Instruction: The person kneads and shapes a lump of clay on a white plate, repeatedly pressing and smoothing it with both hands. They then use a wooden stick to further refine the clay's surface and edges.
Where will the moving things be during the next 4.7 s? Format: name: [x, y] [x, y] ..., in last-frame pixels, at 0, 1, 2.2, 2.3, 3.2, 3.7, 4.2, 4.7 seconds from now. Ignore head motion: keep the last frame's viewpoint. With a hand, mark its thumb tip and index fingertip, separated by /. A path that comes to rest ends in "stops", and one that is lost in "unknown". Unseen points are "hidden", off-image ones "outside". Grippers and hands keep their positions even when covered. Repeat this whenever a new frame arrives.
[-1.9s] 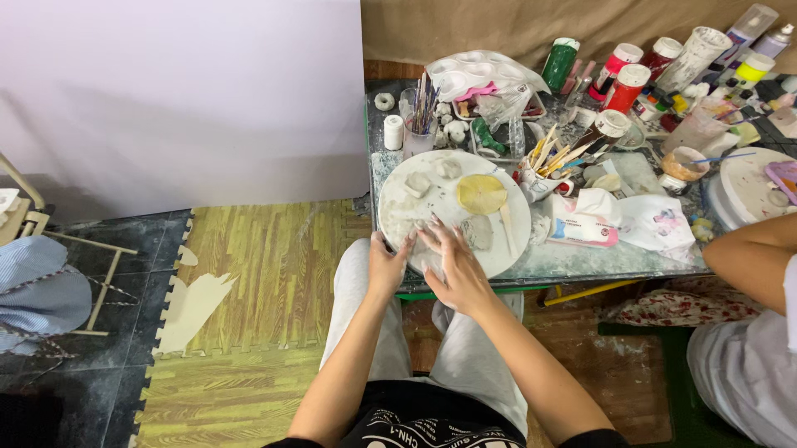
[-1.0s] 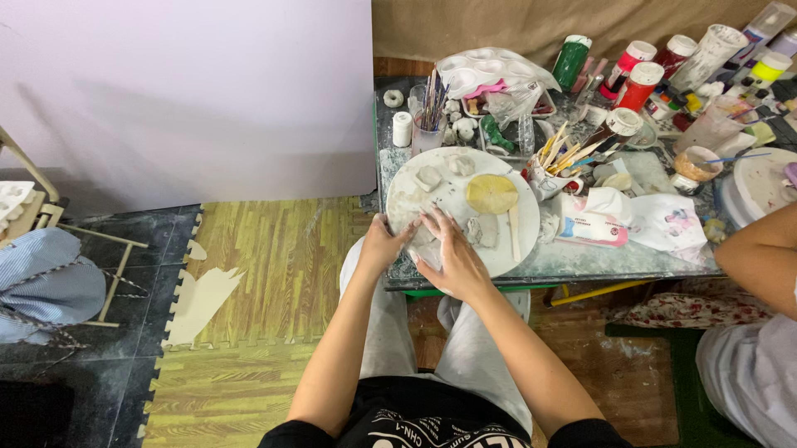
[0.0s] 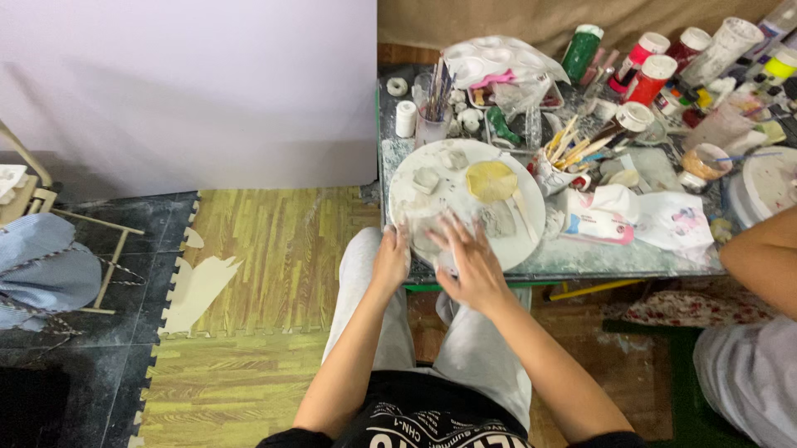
flat round clay slab: [431, 236] [444, 242] [456, 246] [454, 244] [465, 239] stops
small rounded clay lump: [453, 158] [453, 158] [453, 158] [453, 158] [453, 158] [453, 158] [442, 165] [437, 169]
left hand: [401, 227]/[401, 230] [422, 229]/[405, 219] [424, 242]/[410, 235] [427, 240]/[410, 232] [421, 233]/[409, 228] [417, 230]/[386, 198] [429, 205]/[408, 174] [421, 201]/[406, 180]
right hand: [431, 260]/[436, 213] [451, 248]/[461, 200] [452, 270]/[456, 227] [455, 279]/[461, 235] [460, 295]/[460, 253] [489, 253]/[491, 223] [442, 180]/[432, 155] [439, 186]/[433, 156]

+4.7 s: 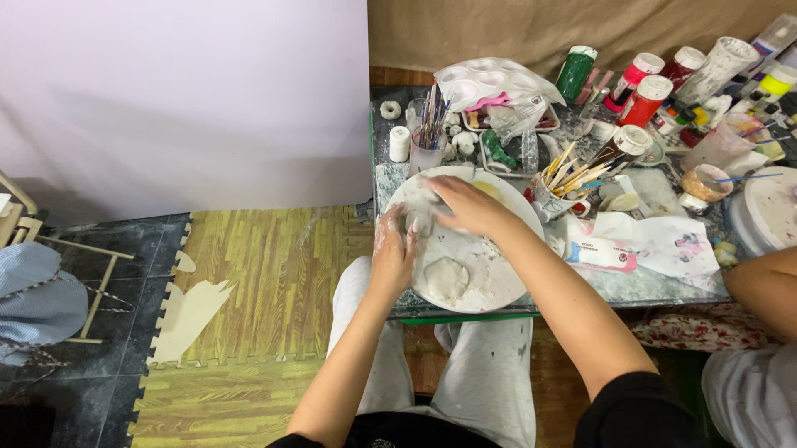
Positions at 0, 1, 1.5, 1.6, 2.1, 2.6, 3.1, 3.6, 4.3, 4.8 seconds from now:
small rounded clay lump: [431, 197] [456, 236] [461, 252] [460, 255] [493, 218] [468, 230] [474, 232] [446, 211] stops
left hand: [415, 227]/[400, 206] [451, 237]/[444, 227] [472, 258]/[456, 243] [474, 266]/[450, 252] [423, 240]/[419, 227] [437, 262]/[438, 242] [428, 258]/[414, 241] [432, 257]/[437, 254] [447, 253]/[448, 255] [463, 249]/[445, 267]
right hand: [435, 210]/[427, 178] [471, 228]/[463, 221] [470, 228]/[458, 243] [467, 230]/[453, 239] [481, 223]/[486, 203] [461, 254]/[459, 219] [456, 247]/[461, 224] [449, 277]/[441, 241] [468, 275]/[473, 258] [463, 278]/[463, 256]

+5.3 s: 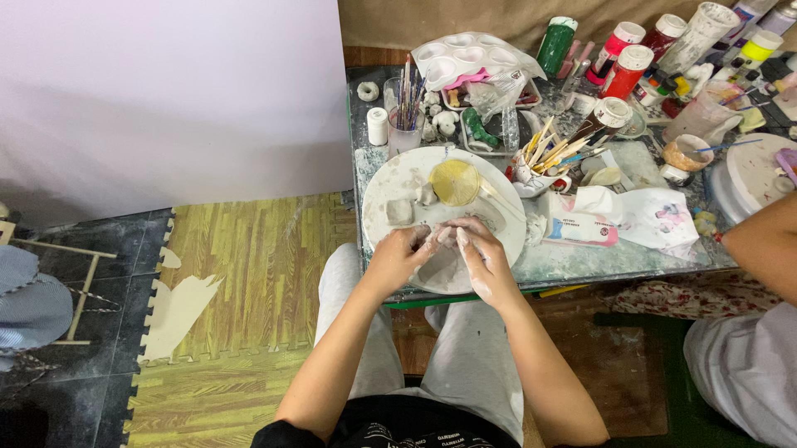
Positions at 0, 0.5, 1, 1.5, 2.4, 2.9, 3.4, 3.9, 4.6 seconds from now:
flat round clay slab: [437, 265] [434, 265] [433, 267] [433, 265] [434, 277] [436, 284] [441, 278] [445, 290] [441, 274]
left hand: [440, 242]/[429, 246] [427, 252]/[427, 224] [418, 258]/[401, 216] [414, 255]/[401, 217] [435, 283]/[411, 225] [452, 297]/[424, 233] [447, 292]/[429, 241] [452, 299]/[431, 245] [436, 294]/[421, 236]
right hand: [459, 239]/[444, 232] [463, 249]/[455, 235] [444, 277]/[442, 240] [435, 284]/[437, 237] [429, 279]/[455, 233] [440, 263]/[453, 212] [436, 279]/[473, 222] [453, 271]/[474, 219] [434, 284]/[458, 220]

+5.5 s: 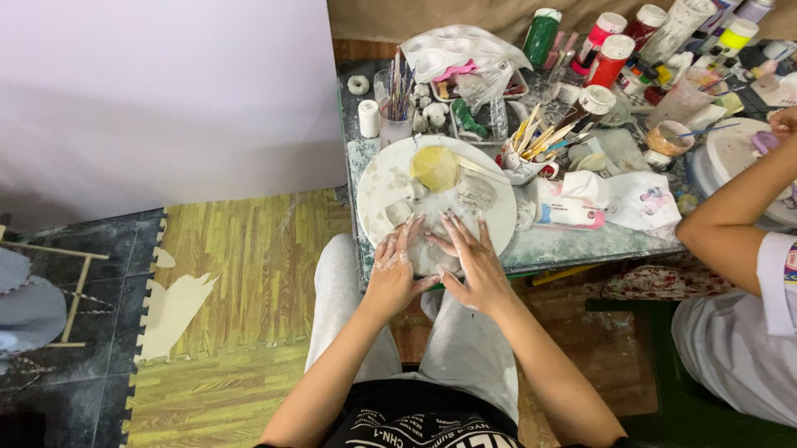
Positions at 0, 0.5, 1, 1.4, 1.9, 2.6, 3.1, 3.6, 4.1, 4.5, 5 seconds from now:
right hand: [441, 267]/[448, 214] [461, 242]/[464, 201] [440, 261]/[444, 212] [444, 252]/[449, 206] [458, 239]/[462, 194] [425, 263]/[454, 207] [445, 252]/[458, 210] [440, 273]/[442, 225] [445, 272]/[453, 221] [444, 272]/[452, 220] [447, 280]/[446, 236]

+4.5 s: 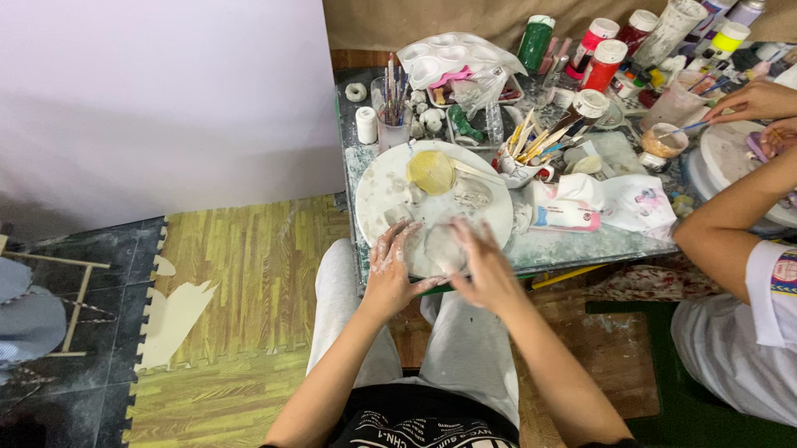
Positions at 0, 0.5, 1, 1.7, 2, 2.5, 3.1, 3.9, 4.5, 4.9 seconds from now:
right hand: [442, 278]/[450, 226] [446, 286]/[444, 242] [449, 276]/[452, 230] [473, 250]/[467, 208] [467, 248]/[465, 212] [444, 280]/[444, 231] [466, 269]/[446, 240] [471, 293]/[453, 255] [460, 284]/[482, 234] [439, 264]/[459, 211]

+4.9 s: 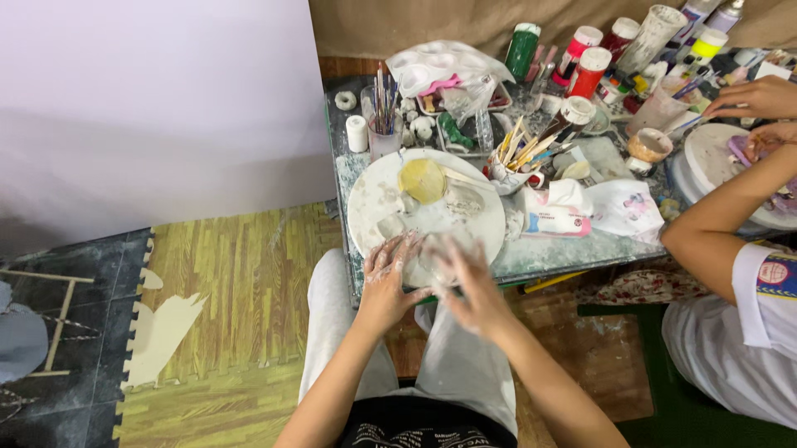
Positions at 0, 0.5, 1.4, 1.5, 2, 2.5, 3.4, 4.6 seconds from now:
flat round clay slab: [426, 260] [424, 262] [427, 259] [428, 258] [427, 261] [440, 266] [435, 266] [451, 265]
left hand: [436, 292]/[409, 233] [437, 293]/[407, 233] [437, 296]/[403, 231] [437, 296]/[403, 231] [435, 294]/[403, 231] [442, 303]/[438, 244] [430, 299]/[427, 239] [425, 258]/[428, 227]
right hand: [437, 276]/[456, 222] [440, 281]/[446, 233] [444, 280]/[442, 229] [444, 282]/[439, 233] [437, 286]/[434, 237] [462, 261]/[464, 221] [465, 262]/[470, 224] [522, 267]/[508, 213]

